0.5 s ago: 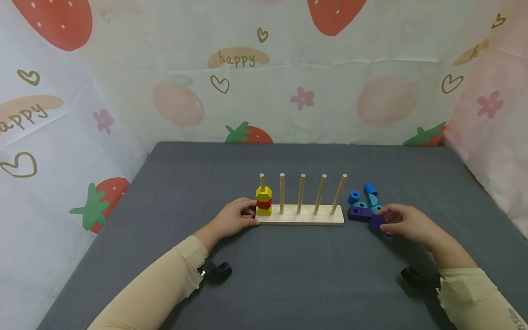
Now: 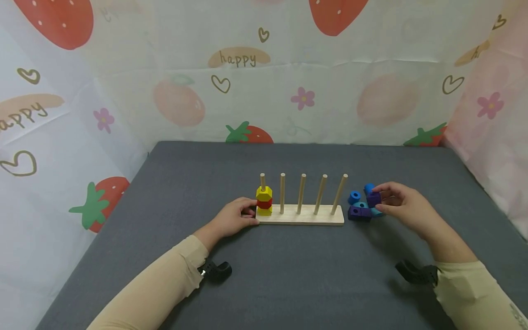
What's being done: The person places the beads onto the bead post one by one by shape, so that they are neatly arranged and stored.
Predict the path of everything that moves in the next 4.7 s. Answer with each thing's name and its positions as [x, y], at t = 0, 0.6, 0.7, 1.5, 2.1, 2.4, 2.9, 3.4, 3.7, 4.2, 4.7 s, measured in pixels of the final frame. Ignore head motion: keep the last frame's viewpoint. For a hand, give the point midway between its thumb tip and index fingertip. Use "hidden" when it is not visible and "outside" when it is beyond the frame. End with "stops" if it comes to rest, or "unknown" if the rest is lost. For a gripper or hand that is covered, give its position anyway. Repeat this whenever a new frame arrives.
purple cube bead: [374, 199] [356, 168] [347, 164] [297, 164] [285, 168] [284, 170] [283, 174] [283, 182] [282, 186] [282, 195] [282, 203]
right hand: [362, 195] [345, 167] [337, 164] [291, 163] [280, 167] [280, 169] [279, 173] [281, 175] [282, 180] [281, 193] [281, 199]

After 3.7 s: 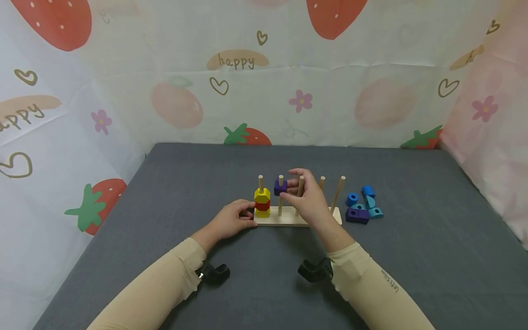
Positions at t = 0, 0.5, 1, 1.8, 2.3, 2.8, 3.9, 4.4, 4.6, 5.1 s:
purple cube bead: [280, 188] [280, 197] [280, 204] [280, 210] stops
right hand: [280, 181] [279, 195] [279, 201] [279, 204] [279, 201] [280, 180] [339, 158] [353, 184] [354, 193] [353, 207]

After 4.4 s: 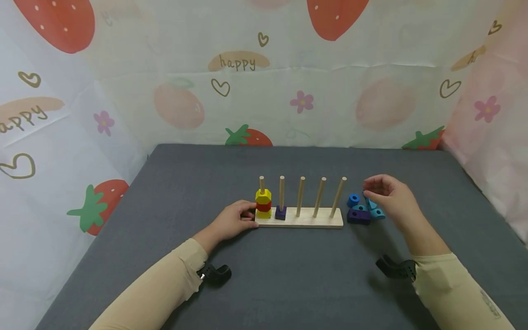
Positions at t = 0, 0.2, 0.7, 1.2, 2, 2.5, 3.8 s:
purple cube bead: [365, 217] [365, 217] [363, 218] [364, 223] [364, 219] [365, 193] [293, 172]
right hand: [354, 185] [355, 194] [354, 208] [350, 220] [351, 215] [351, 188] [286, 174]

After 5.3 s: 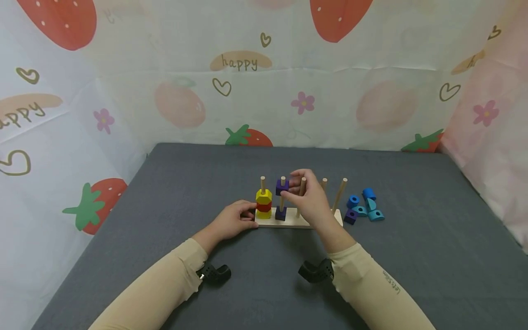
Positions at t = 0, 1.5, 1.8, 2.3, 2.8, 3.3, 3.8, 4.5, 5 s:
purple cube bead: [283, 187] [281, 207] stops
right hand: [282, 182] [279, 201] [280, 194] [283, 184] [288, 170] [318, 156] [348, 171] [349, 200] [345, 208]

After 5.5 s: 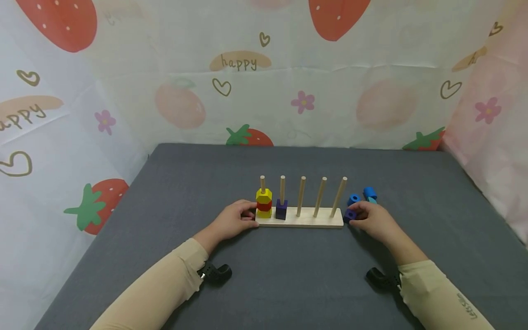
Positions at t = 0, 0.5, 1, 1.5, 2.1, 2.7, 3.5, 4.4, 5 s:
purple cube bead: [350, 215] [355, 203] [355, 166] [323, 159] [290, 168] [284, 173] [283, 187] [282, 199] [282, 199]
right hand: [339, 212] [346, 199] [345, 165] [316, 158] [285, 167] [279, 172] [282, 180] [280, 194] [280, 185]

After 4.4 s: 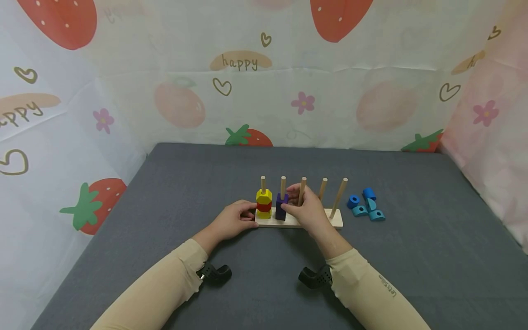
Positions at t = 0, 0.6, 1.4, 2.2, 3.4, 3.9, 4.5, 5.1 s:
light blue half-round bead: [377, 215] [377, 215] [377, 215] [377, 215] [377, 214] [376, 214] [370, 191] [346, 167]
right hand: [280, 195] [281, 186] [292, 165] [354, 170] [364, 210] [365, 210] [360, 188] [338, 168]

